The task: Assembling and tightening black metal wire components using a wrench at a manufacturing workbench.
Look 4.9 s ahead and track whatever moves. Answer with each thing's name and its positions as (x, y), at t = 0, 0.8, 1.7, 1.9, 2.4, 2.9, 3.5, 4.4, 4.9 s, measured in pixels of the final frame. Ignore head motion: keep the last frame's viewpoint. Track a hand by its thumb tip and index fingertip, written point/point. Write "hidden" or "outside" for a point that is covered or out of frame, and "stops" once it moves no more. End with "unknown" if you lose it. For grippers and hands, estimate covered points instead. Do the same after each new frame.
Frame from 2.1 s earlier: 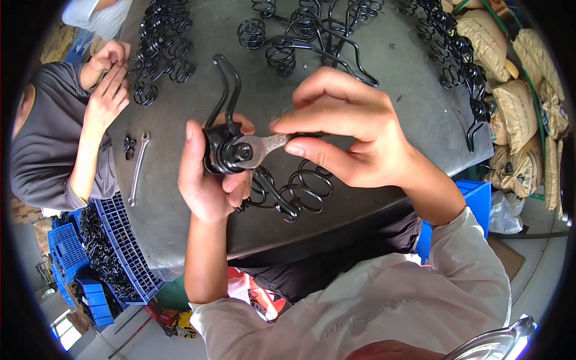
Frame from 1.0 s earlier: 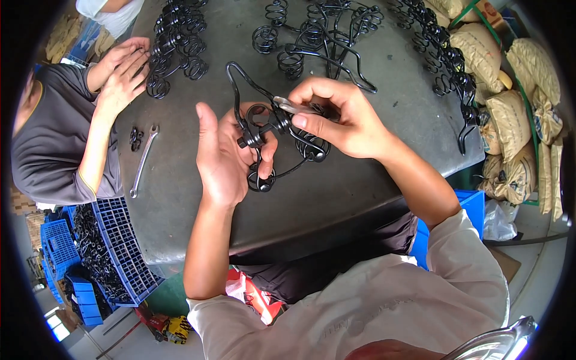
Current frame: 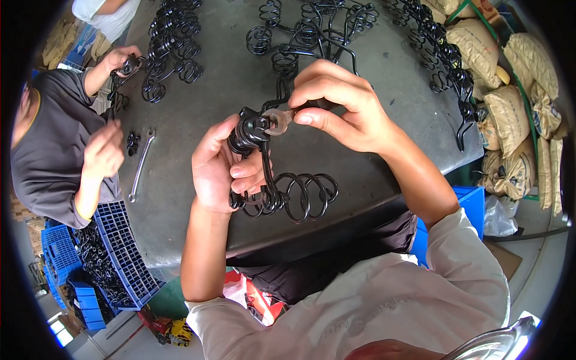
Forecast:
open-end wrench with wrapped handle: (317, 106) (316, 115) (404, 58) (400, 72) (403, 80) stops
black wire spring frame with clamp: (270, 153) (268, 164) (247, 120) (253, 124) (262, 126) (255, 117) (155, 94) (168, 98) (161, 100)
left hand: (227, 116)/(275, 126) (240, 125)/(285, 141) (196, 110)/(232, 94) (202, 109)/(242, 98) (214, 103)/(254, 102) (265, 169)/(244, 145) (161, 133)/(140, 112) (166, 129)/(154, 116) (163, 132)/(151, 121)
right hand: (298, 119)/(296, 104) (298, 134)/(301, 117) (384, 52)/(391, 49) (382, 55)/(390, 49) (303, 167)/(290, 138) (288, 141)/(283, 122) (189, 112)/(180, 88) (194, 120)/(189, 100) (190, 120)/(185, 101)

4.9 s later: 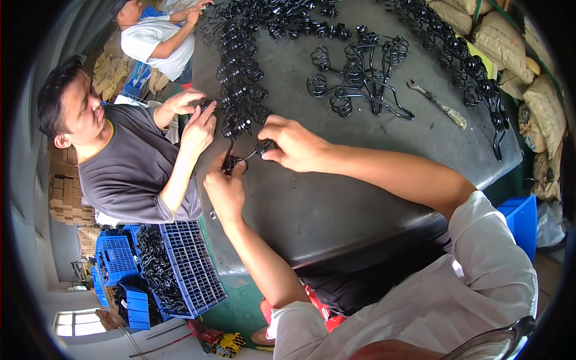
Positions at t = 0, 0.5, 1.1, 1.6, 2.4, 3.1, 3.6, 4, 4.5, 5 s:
black wire spring frame with clamp: (241, 137) (241, 131) (242, 126) (242, 126) (242, 126) (242, 126) (245, 123) (243, 140) (238, 138) (356, 131)
left hand: (243, 163)/(231, 153) (241, 158)/(225, 160) (251, 160)/(247, 171) (273, 163)/(268, 170) (280, 190)/(277, 194) (285, 204)/(281, 203) (234, 134)/(234, 134) (212, 154)/(227, 151) (184, 144)/(208, 138) (288, 145)/(312, 148)
right hand: (267, 153)/(262, 138) (276, 151)/(281, 143) (279, 170)/(288, 164) (284, 165)/(294, 159) (283, 160)/(292, 155) (251, 106)/(257, 103) (238, 116)/(236, 107) (230, 124)/(233, 120) (283, 96)/(239, 93) (331, 133)/(334, 87)

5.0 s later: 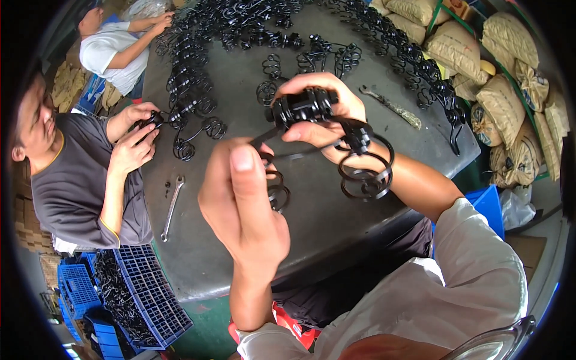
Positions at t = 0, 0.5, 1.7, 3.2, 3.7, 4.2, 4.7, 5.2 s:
open-end wrench with wrapped handle: (392, 106) (392, 106) (392, 106) (392, 106) (392, 106) (392, 106) (386, 104) (374, 68)
black wire spring frame with clamp: (311, 130) (314, 135) (301, 134) (288, 130) (278, 121) (269, 139) (264, 124) (260, 122)
left hand: (237, 145)/(263, 152) (270, 170)/(274, 161) (273, 173)/(266, 164) (310, 162)/(274, 144) (296, 154)/(264, 132) (280, 166)/(253, 135) (270, 166)/(233, 134) (228, 159)/(243, 130)
right hand: (283, 138)/(286, 88) (299, 136)/(292, 96) (314, 108)/(314, 99) (323, 142)/(303, 99) (317, 148)/(297, 103) (334, 155)/(319, 93) (379, 105)/(379, 97) (365, 74)/(357, 61)

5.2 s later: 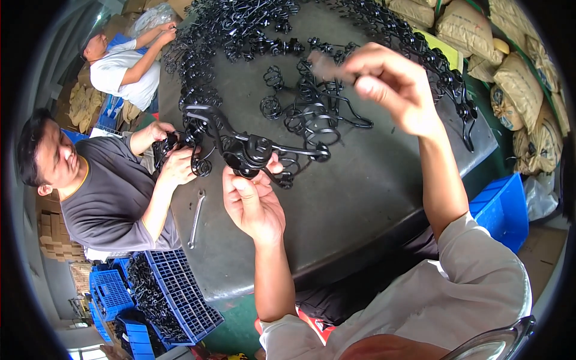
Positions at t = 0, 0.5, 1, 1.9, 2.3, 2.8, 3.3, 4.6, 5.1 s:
open-end wrench with wrapped handle: (360, 79) (339, 117) (322, 131) (327, 128) (332, 130) (338, 140) (348, 150) (351, 154) (334, 150)
black wire spring frame with clamp: (256, 147) (307, 171) (288, 176) (302, 185) (301, 199) (308, 204) (318, 212) (325, 214) (301, 201)
left hand: (231, 183)/(244, 153) (246, 163)/(281, 161) (238, 165)/(271, 154) (254, 161)/(280, 171) (265, 164)/(290, 179) (273, 168)/(302, 183) (290, 175)/(312, 182) (298, 180)/(317, 189) (253, 170)/(281, 174)
right hand: (356, 83)/(346, 71) (339, 129)/(327, 121) (319, 142)/(308, 134) (330, 145)/(317, 135) (337, 147)/(323, 140) (343, 151)/(330, 147) (357, 160)/(346, 158) (363, 170)/(348, 170) (335, 164)/(329, 155)

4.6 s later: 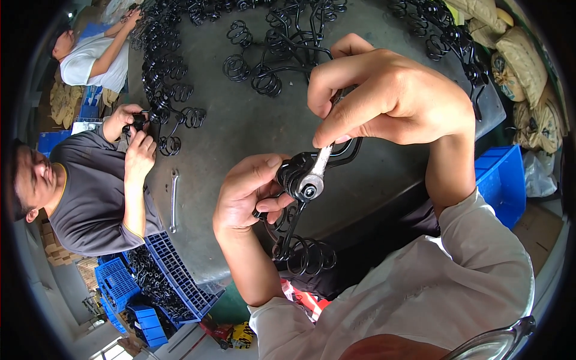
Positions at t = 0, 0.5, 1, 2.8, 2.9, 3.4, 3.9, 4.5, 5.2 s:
open-end wrench with wrapped handle: (333, 121) (309, 117) outside (378, 57) stops
black wire spring frame with clamp: (301, 200) (267, 186) (170, 171) (178, 146) stops
left hand: (270, 154)/(296, 161) (217, 146)/(252, 146) (133, 175)/(161, 152) (166, 165)/(155, 166) (134, 232)/(126, 214) unknown
right hand: (349, 144)/(328, 144) (310, 137)/(300, 126) (377, 7)/outside outside/(352, 1) (400, 13)/(404, 32) unknown

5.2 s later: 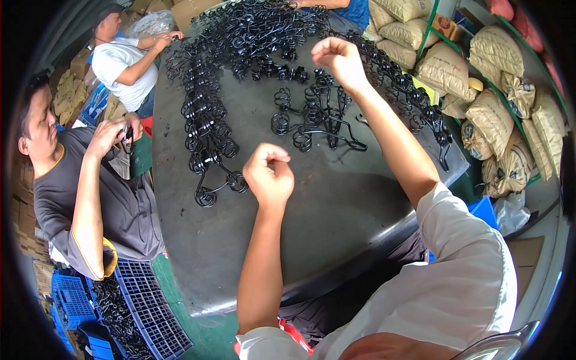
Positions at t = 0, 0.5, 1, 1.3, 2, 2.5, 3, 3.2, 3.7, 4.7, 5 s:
black wire spring frame without clamp: (324, 132) (324, 132) (324, 132) (324, 132) (324, 132) (319, 136) (316, 152) (329, 201) (323, 210) (311, 202) (317, 203)
black metal bolt clamp: (301, 75) (301, 75) (301, 75) (301, 75) (293, 58) (326, 139) (324, 155) (338, 202) (346, 127) (342, 164) (337, 159)
left hand: (275, 161)/(280, 156) (281, 165)/(286, 163) (227, 161)/(228, 159) (284, 164)/(287, 162) (289, 161)/(294, 159) (276, 163)/(283, 159) (267, 145)/(275, 147) (274, 143)/(278, 152) (323, 196)/(313, 206) (312, 179)/(311, 189) (318, 177)/(312, 194)
right hand: (321, 60)/(314, 55) (357, 317)/(345, 308) (344, 157)/(333, 163) (301, 57)/(298, 55) (294, 58)/(295, 48) (333, 146)/(316, 118) (336, 165)/(323, 154) (351, 202)/(333, 200) (357, 138)/(337, 127) (347, 165)/(339, 155) (344, 160)/(341, 151)

